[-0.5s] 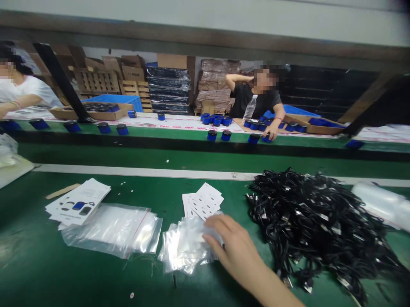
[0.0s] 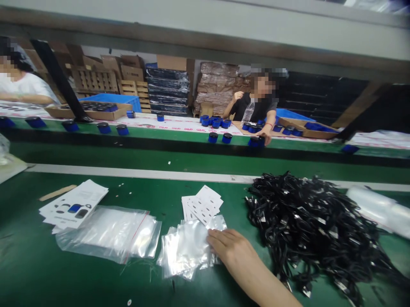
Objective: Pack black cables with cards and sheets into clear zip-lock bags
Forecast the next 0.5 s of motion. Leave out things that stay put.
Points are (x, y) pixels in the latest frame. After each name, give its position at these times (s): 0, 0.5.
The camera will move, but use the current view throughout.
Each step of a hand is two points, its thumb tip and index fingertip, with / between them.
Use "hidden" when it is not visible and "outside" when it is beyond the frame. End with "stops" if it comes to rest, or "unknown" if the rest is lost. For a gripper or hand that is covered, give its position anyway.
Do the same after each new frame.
right hand: (215, 246)/(206, 242) (212, 262)/(203, 264)

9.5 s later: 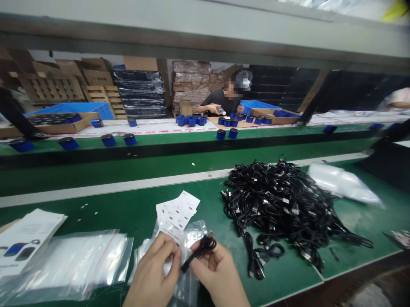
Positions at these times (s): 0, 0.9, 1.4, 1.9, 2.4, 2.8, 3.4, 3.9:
clear zip-lock bag: (168, 240) (169, 237) (169, 224) (164, 214) (165, 212) (162, 216) (164, 224) (164, 241)
coiled black USB cable: (200, 250) (180, 264) (182, 252) (187, 241) (184, 233) (178, 239) (182, 243) (173, 245)
printed product card: (169, 235) (167, 228) (169, 218) (164, 210) (165, 209) (161, 212) (163, 221) (161, 238)
left hand: (178, 249)/(178, 264) (174, 253)/(178, 264) (180, 239)/(181, 235) (179, 223)/(180, 226) (169, 223)/(172, 229) (163, 229)/(166, 236) (167, 241)/(167, 248) (169, 257)/(171, 270)
right hand: (190, 259)/(192, 253) (183, 268)/(176, 251) (182, 268)/(179, 238) (189, 251)/(179, 230) (190, 248)/(187, 238) (189, 256)/(175, 247) (187, 251)/(184, 243) (181, 246)/(176, 255)

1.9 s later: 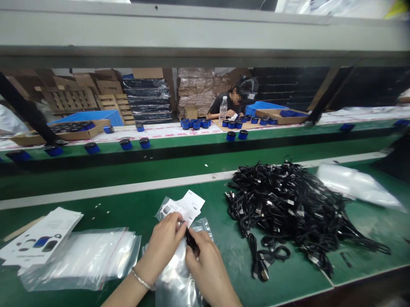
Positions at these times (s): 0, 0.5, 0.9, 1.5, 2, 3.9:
clear zip-lock bag: (170, 213) (170, 212) (167, 215) (169, 223) (169, 238) (160, 278)
coiled black USB cable: (191, 240) (188, 231) (183, 237) (186, 241) (177, 241) (159, 275)
printed product card: (170, 210) (170, 208) (167, 212) (168, 220) (167, 235) (157, 283)
left hand: (184, 222)/(185, 226) (174, 222)/(177, 227) (169, 227)/(171, 234) (172, 239)/(173, 245) (173, 252)/(176, 265) (165, 290)/(162, 251)
right hand: (193, 249)/(184, 229) (193, 245)/(191, 236) (193, 253)/(180, 244) (191, 248)/(188, 241) (185, 243)/(180, 251) (177, 274)/(175, 276)

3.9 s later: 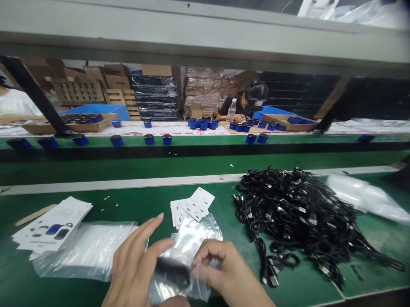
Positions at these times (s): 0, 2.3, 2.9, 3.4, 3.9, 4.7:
clear zip-lock bag: (174, 275) (185, 285) (192, 290) (187, 274) (186, 276) (187, 284)
coiled black USB cable: (173, 271) (184, 291) (192, 296) (186, 275) (186, 281) (187, 290)
printed product card: (172, 280) (185, 296) (192, 300) (192, 272) (186, 275) (187, 293)
left hand: (178, 287)/(176, 248) (179, 266)/(182, 273) (191, 268)/(192, 279) (173, 251)/(176, 258) (179, 254)/(182, 265) (183, 264)/(184, 271)
right hand: (190, 272)/(190, 274) (202, 267)/(204, 279) (198, 272)/(196, 282) (179, 293)/(182, 270) unknown

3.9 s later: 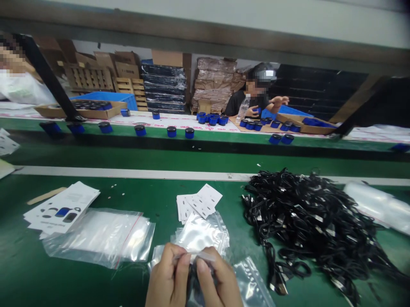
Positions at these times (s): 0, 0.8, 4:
clear zip-lock bag: (193, 275) (194, 283) hidden
coiled black USB cable: (193, 280) (194, 289) hidden
printed product card: (193, 273) (194, 293) hidden
left hand: (187, 251)/(189, 262) (191, 262)/(191, 269) (172, 284)/(182, 256)

